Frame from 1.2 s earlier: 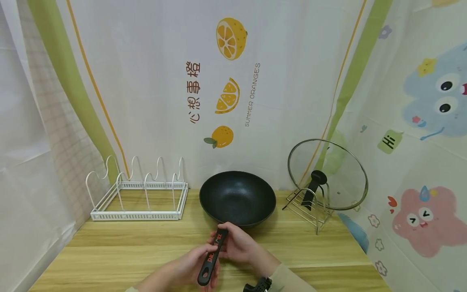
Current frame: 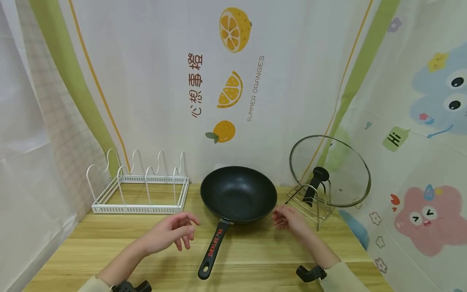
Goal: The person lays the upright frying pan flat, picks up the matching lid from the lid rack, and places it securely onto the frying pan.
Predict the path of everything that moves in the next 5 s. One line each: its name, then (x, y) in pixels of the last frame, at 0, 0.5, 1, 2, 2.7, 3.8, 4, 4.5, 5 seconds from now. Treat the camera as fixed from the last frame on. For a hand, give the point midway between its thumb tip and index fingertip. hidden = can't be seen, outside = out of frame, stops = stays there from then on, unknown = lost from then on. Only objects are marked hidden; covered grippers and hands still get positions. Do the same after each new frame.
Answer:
left hand: (192, 228) (214, 240) (219, 241) (213, 238) (204, 234) (191, 228) (190, 227) (187, 225) (184, 220)
right hand: (270, 212) (275, 189) (272, 188) (273, 190) (272, 193) (271, 199) stops

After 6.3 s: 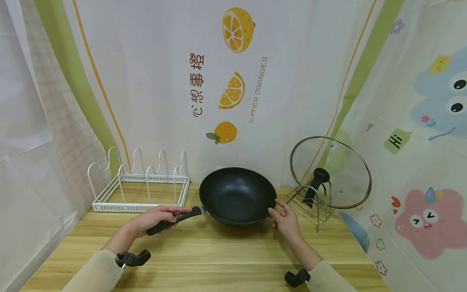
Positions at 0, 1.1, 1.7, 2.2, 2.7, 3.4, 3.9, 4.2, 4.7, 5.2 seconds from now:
right hand: (269, 204) (299, 192) (323, 189) (319, 188) (315, 181) (306, 179) (307, 181) (307, 181) (308, 180) (311, 176)

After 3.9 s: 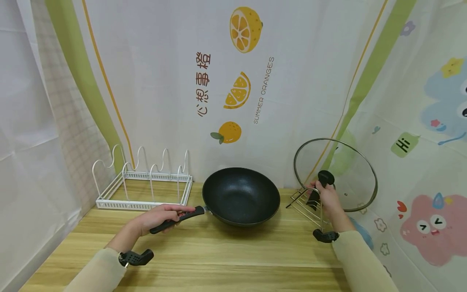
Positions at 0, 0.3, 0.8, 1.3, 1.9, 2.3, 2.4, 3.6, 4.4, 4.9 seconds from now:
glass lid with black handle: (335, 175) (335, 175) (336, 173) (340, 169) (345, 162) (349, 156) (350, 155) (344, 150) (334, 159) (323, 162)
right hand: (311, 183) (311, 183) (313, 182) (316, 178) (319, 172) (321, 167) (322, 166) (317, 161) (318, 162) (311, 165)

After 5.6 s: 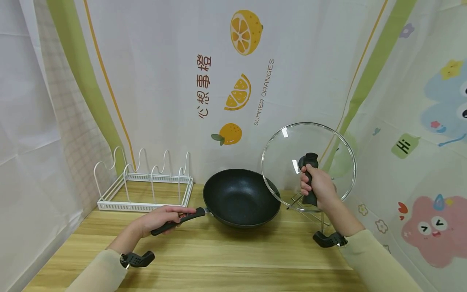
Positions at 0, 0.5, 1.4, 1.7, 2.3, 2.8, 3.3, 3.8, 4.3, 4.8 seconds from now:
glass lid with black handle: (309, 167) (298, 170) (280, 177) (275, 178) (263, 184) (255, 188) (250, 189) (246, 191) (244, 193) (242, 194)
right hand: (301, 167) (293, 170) (274, 174) (270, 175) (259, 176) (250, 177) (245, 177) (240, 178) (238, 180) (237, 181)

